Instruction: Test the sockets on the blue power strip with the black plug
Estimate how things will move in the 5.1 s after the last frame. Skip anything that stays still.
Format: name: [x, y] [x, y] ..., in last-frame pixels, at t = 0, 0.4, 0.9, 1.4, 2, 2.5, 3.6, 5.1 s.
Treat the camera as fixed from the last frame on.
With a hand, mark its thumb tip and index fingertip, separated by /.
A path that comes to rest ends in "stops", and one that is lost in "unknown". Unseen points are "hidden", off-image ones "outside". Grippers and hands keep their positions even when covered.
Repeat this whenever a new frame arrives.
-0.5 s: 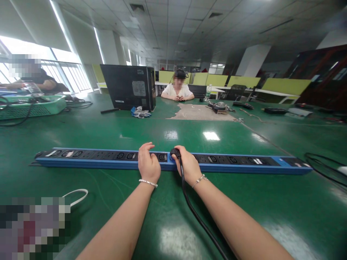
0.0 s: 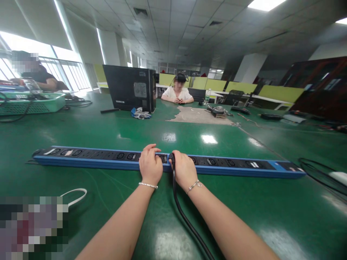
black plug with cable: [172, 157] [171, 159] [172, 159] [172, 159] [173, 158] [179, 153] [207, 156] [203, 160]
left hand: [156, 156]/[160, 152] [163, 159]/[168, 152] [166, 160]/[171, 154] stops
right hand: [172, 159]/[172, 156] [173, 161]/[170, 156] [172, 161]/[171, 153] [172, 161]/[171, 153] [171, 159]/[171, 153] [174, 154]/[176, 149] [205, 157]/[203, 153] [201, 161]/[200, 156]

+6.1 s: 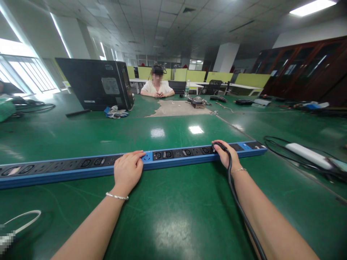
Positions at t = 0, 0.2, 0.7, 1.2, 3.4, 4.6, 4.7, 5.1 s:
black plug with cable: [217, 145] [218, 147] [218, 149] [217, 148] [261, 143] [250, 144] [258, 138] [242, 143]
left hand: [139, 159]/[145, 155] [139, 159]/[145, 155] [140, 159]/[145, 155] [140, 159]/[145, 155] [152, 164]/[152, 153] stops
right hand: [216, 145]/[213, 143] [214, 147]/[212, 144] [214, 149]/[213, 144] [214, 149]/[213, 143] [265, 141]/[257, 139] [249, 143]/[246, 141] [259, 140]/[254, 136] [242, 143]/[242, 141]

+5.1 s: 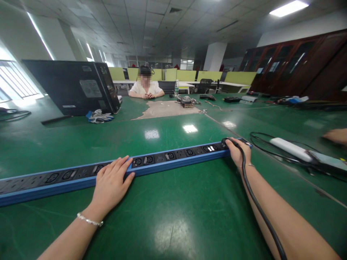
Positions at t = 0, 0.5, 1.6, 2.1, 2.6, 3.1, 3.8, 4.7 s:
black plug with cable: [227, 142] [226, 144] [201, 149] [210, 137] [165, 152] [161, 154] [158, 157] [160, 157]
right hand: [227, 141]/[227, 139] [223, 145]/[223, 142] [199, 150]/[197, 144] [209, 141]/[207, 133] [166, 151]/[163, 146] [158, 154]/[155, 149] [156, 156]/[153, 150] [160, 161]/[157, 151]

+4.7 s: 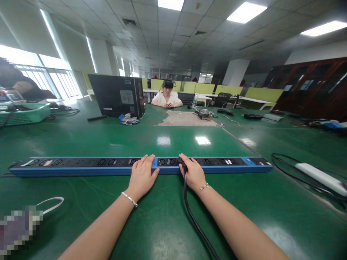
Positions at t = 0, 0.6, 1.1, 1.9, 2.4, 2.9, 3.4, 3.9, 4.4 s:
black plug with cable: [182, 162] [183, 164] [184, 161] [183, 162] [165, 140] [150, 160] [150, 161] [151, 161] [112, 151]
left hand: [157, 168]/[155, 157] [185, 159]/[184, 159] [188, 158]/[184, 159] [186, 157]/[183, 159] [166, 136]/[160, 138] [154, 157]/[149, 158] [154, 159]/[152, 159] [156, 157]/[152, 158] [119, 148]/[111, 151]

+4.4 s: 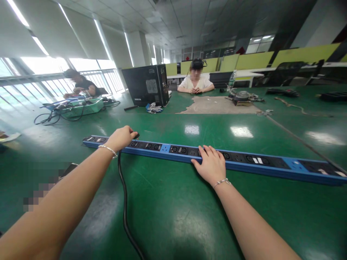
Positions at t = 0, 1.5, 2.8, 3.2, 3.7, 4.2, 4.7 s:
black plug with cable: [133, 135] [140, 145] [163, 143] [162, 145] [163, 146] [163, 148] [160, 125]
left hand: [138, 133]/[133, 135] [141, 143]/[143, 142] [166, 141]/[162, 141] [165, 141]/[161, 141] [167, 144]/[165, 143] [167, 145]/[165, 145] [161, 122]/[156, 124]

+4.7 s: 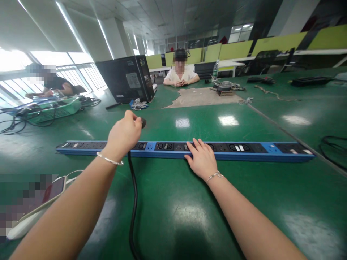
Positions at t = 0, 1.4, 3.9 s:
black plug with cable: [140, 123] [178, 145] [177, 151]
left hand: [141, 120]/[136, 122] [181, 141]/[177, 139] [169, 154]/[175, 153]
right hand: [187, 155]/[187, 144] [187, 156]/[187, 143] [178, 146]/[178, 141]

